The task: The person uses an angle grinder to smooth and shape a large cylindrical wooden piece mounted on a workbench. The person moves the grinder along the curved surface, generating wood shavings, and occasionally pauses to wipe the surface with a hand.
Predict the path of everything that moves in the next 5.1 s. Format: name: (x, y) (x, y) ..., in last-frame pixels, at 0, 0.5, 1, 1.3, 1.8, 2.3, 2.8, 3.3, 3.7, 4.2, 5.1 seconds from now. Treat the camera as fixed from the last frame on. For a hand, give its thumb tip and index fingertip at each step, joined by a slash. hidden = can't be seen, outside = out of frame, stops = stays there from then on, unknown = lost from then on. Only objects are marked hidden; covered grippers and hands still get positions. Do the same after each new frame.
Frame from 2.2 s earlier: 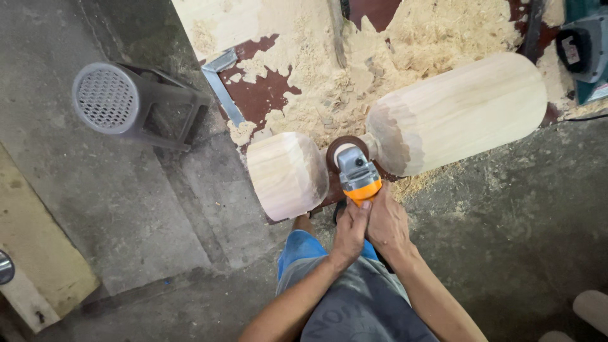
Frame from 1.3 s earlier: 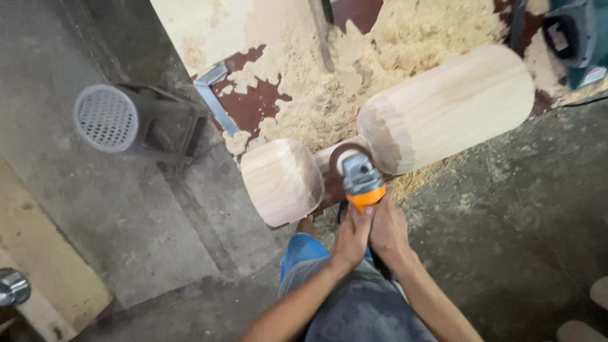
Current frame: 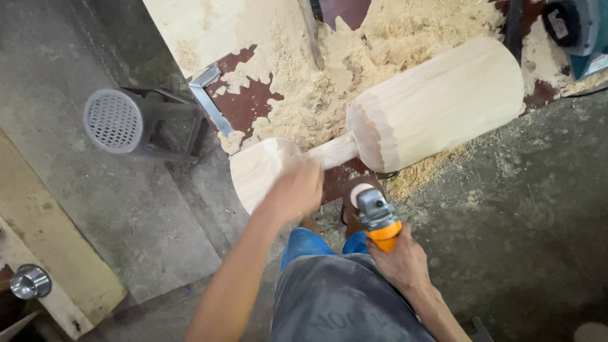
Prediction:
orange and gray angle grinder: (382, 224) (363, 188) (357, 191) (355, 180) (353, 178) (359, 195) (357, 197) (361, 195) (350, 191) (356, 199) (359, 182)
left hand: (318, 175)/(315, 175) (366, 213)/(374, 202) (363, 215)/(374, 208) (359, 202)/(373, 197) (358, 201)/(373, 198) (363, 217)/(372, 206) (360, 217)/(368, 204) (364, 218)/(371, 207) (355, 214)/(361, 199) (361, 219)/(365, 203) (364, 209)/(369, 198)
right hand: (368, 240)/(397, 228) (349, 210)/(381, 198) (347, 214)/(377, 197) (345, 200)/(376, 188) (346, 201)/(373, 190) (354, 216)/(380, 202) (351, 217)/(385, 197) (349, 214)/(377, 202) (343, 213)/(371, 197) (345, 217)/(373, 202) (349, 207)/(384, 189)

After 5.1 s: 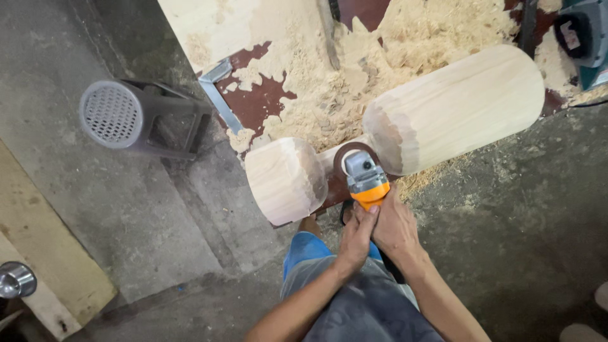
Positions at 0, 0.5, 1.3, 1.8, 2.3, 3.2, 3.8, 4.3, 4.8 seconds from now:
orange and gray angle grinder: (369, 183) (394, 235) (398, 225) (373, 195) (372, 194) (371, 181) (377, 192) (372, 202) (379, 202)
left hand: (375, 211)/(377, 199) (348, 167)/(340, 130) (324, 187)/(324, 185) (376, 218)/(380, 204) (377, 214)/(383, 200) (378, 204)/(388, 196) (381, 216)/(385, 206) (379, 223)/(381, 209) (382, 224)/(383, 209)
right hand: (358, 208)/(392, 191) (383, 254)/(413, 239) (384, 243)/(416, 226) (360, 215)/(390, 201) (367, 212)/(390, 199) (369, 204)/(395, 189) (367, 212)/(394, 197) (362, 221)/(390, 199) (365, 220)/(393, 203)

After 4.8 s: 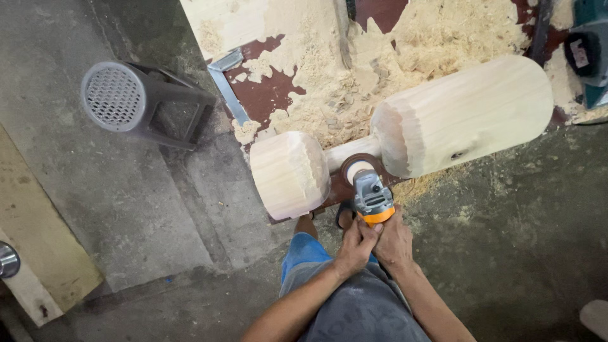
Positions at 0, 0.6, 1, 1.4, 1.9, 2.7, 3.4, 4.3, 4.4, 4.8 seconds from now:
orange and gray angle grinder: (376, 205) (372, 183) (379, 194) (394, 233) (402, 239) (373, 192) stops
left hand: (378, 227)/(380, 212) (376, 208)/(383, 199) (386, 229)/(375, 243) (354, 167)/(347, 135) (336, 171)/(338, 147) (376, 222)/(381, 211) (380, 219)/(384, 208) (375, 213)/(380, 203) (375, 216)/(380, 203) (375, 219)/(378, 205)
right hand: (361, 222)/(390, 207) (366, 205)/(395, 190) (372, 218)/(404, 200) (384, 254)/(415, 239) (390, 259)/(417, 246) (361, 213)/(391, 202) (364, 210)/(394, 198) (360, 205)/(399, 187) (360, 208)/(391, 196) (361, 209)/(391, 200)

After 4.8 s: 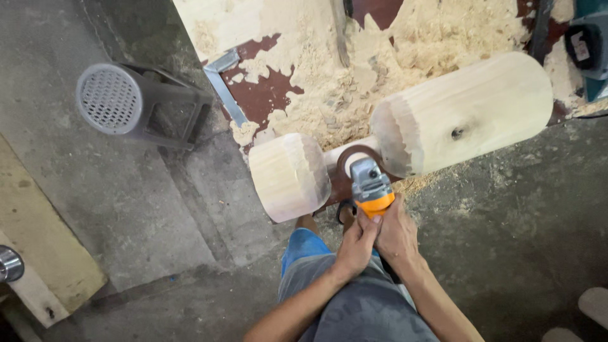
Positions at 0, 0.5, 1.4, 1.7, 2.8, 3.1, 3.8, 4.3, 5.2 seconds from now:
orange and gray angle grinder: (373, 192) (370, 199) (371, 200) (372, 201) (368, 171) (368, 173) (378, 176) (374, 188) (399, 240)
left hand: (374, 222)/(377, 207) (377, 221)/(379, 205) (376, 224)/(379, 213) (375, 225)/(378, 217) (375, 194)/(391, 198) (375, 196)/(389, 193) (381, 203)/(390, 201) (375, 214)/(377, 202) (350, 166)/(344, 132)
right hand: (360, 212)/(390, 202) (360, 217)/(394, 200) (359, 220)/(387, 204) (358, 221)/(387, 201) (362, 195)/(394, 182) (364, 198)/(394, 185) (365, 200)/(398, 187) (360, 208)/(392, 196) (387, 255)/(416, 238)

